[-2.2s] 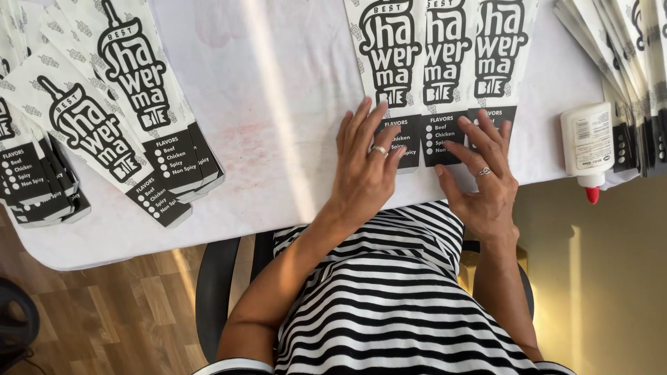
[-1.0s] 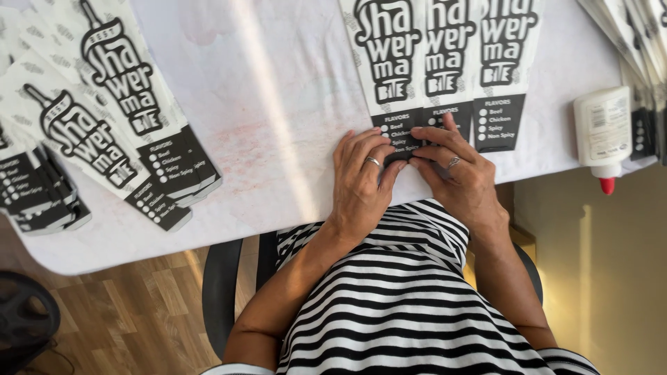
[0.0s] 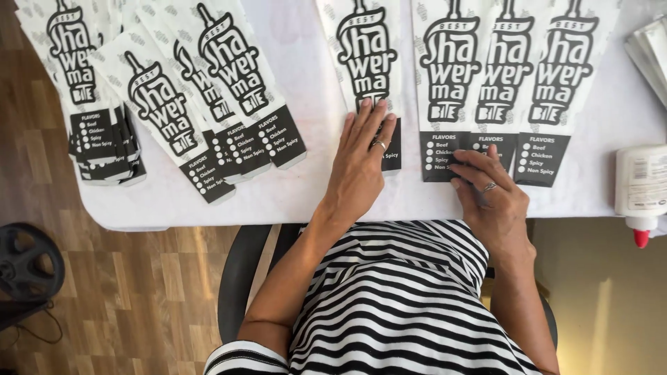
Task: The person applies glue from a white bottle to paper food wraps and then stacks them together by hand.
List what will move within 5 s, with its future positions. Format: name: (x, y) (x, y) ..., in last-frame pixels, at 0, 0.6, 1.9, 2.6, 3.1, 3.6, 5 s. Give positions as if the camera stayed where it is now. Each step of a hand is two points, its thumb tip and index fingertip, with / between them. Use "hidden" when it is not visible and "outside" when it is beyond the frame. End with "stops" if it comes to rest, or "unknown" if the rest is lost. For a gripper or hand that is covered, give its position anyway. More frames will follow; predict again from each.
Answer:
printed shawarma paper wrap: (368, 65) (398, 71) (398, 82) stops
printed shawarma paper wrap: (239, 73) (239, 73) (239, 73) (354, 76) (353, 79) (351, 83) (355, 86)
printed shawarma paper wrap: hidden hidden hidden (211, 77) (211, 77) (211, 77) (308, 86)
left hand: (371, 147)/(391, 117) (400, 149)/(418, 127) (397, 174)/(396, 168) (354, 160)/(358, 136) (357, 180)/(353, 166) (354, 180)/(352, 173) (333, 174)/(333, 153)
right hand: (454, 176)/(452, 167) (457, 177)/(453, 164) (407, 174)/(411, 173) (411, 176)/(405, 165) (398, 180)/(389, 167) (365, 180)/(367, 176) (364, 177)/(359, 165)

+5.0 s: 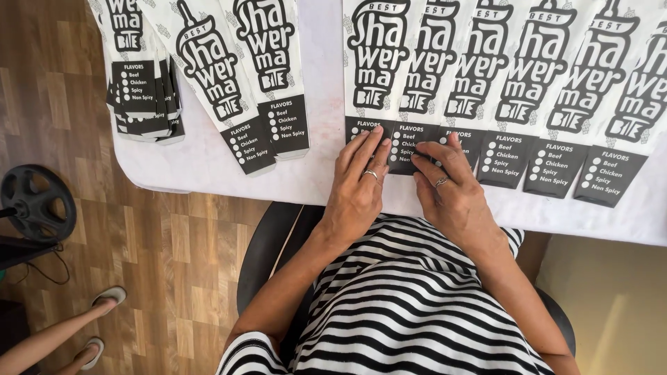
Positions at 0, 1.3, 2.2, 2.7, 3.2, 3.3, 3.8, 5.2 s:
printed shawarma paper wrap: (269, 50) (269, 50) (316, 64) (320, 57) (286, 57) (280, 53) (348, 66) (325, 63)
printed shawarma paper wrap: hidden hidden hidden hidden hidden (278, 90) (238, 72) (261, 71)
left hand: (382, 163)/(388, 141) (344, 157)/(357, 151) (326, 157)/(325, 129) (318, 116)/(288, 96) (299, 119)/(281, 124) (299, 121)/(279, 129) (219, 103)/(227, 116) (320, 174)/(319, 159)
right hand: (416, 171)/(413, 157) (373, 164)/(377, 161) (374, 166)/(371, 157) (375, 168)/(369, 161) (311, 125)/(331, 109) (311, 114)/(328, 106) (399, 85)/(407, 58) (326, 174)/(329, 164)

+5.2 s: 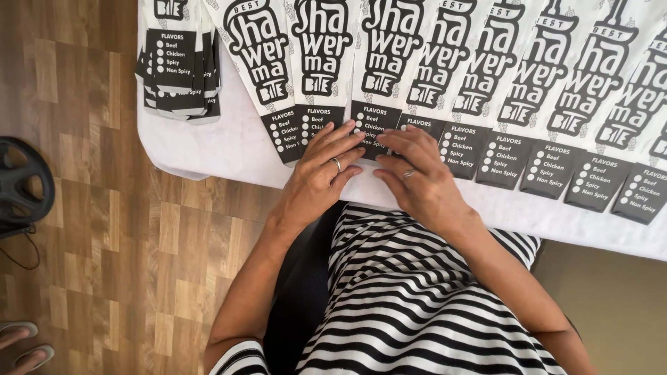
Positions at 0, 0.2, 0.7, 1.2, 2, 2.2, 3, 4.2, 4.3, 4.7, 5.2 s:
printed shawarma paper wrap: (321, 54) (321, 54) (321, 54) (321, 54) (339, 52) (334, 54) (334, 57) (340, 59) stops
printed shawarma paper wrap: (262, 60) (262, 60) (262, 60) (262, 60) (262, 60) (262, 60) (262, 60) (286, 54) stops
left hand: (366, 168)/(368, 153) (365, 168)/(368, 157) (366, 167)/(365, 161) (366, 156)/(360, 155) (336, 143)/(336, 121) (332, 150)/(330, 133) (321, 154)/(321, 151) (286, 138)/(281, 112) (279, 147)/(275, 129) (278, 157)/(276, 142) (274, 152)/(272, 147)
right hand: (373, 169)/(378, 159) (369, 167)/(375, 161) (371, 167)/(377, 164) (373, 158)/(381, 162) (378, 161)/(369, 152) (374, 160)/(365, 151) (327, 160)/(334, 156) (335, 156)/(324, 144) (327, 154)/(316, 142) (281, 159)/(288, 151) (284, 153)/(290, 151)

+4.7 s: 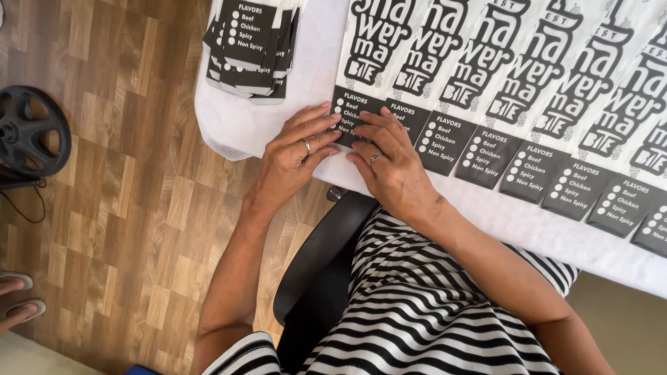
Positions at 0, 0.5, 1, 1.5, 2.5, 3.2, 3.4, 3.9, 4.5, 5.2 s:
printed shawarma paper wrap: hidden hidden hidden hidden outside (331, 21) (326, 24) (322, 30) (323, 31) (310, 97)
left hand: (342, 149)/(345, 134) (340, 143)/(340, 137) (337, 138)/(334, 141) (348, 138)/(336, 128) (283, 49)/(278, 43) (304, 107)/(303, 79) (311, 113)/(305, 93) (296, 128)/(296, 115) (298, 113)/(294, 114) (238, 196)/(250, 185)
right hand: (346, 152)/(355, 144) (351, 146)/(357, 145) (352, 146)/(359, 147) (353, 142)/(358, 139) (354, 141)/(359, 140) (355, 144)/(350, 135) (354, 140)/(347, 133) (306, 133)/(313, 125) (312, 124)/(319, 126) (279, 204)/(285, 208)

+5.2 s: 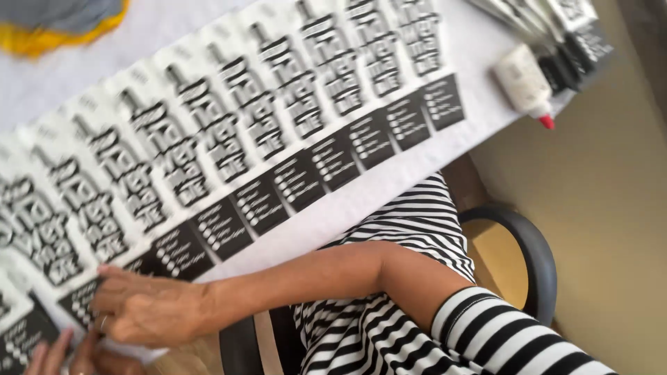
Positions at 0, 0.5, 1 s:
white glue bottle with red cap: (523, 83) (539, 122) (595, 140)
left hand: (77, 346)/(85, 328) (274, 208)/(291, 205) (474, 142)/(475, 130)
right hand: (120, 328)/(131, 327) (541, 129)/(563, 111) (577, 157)/(600, 143)

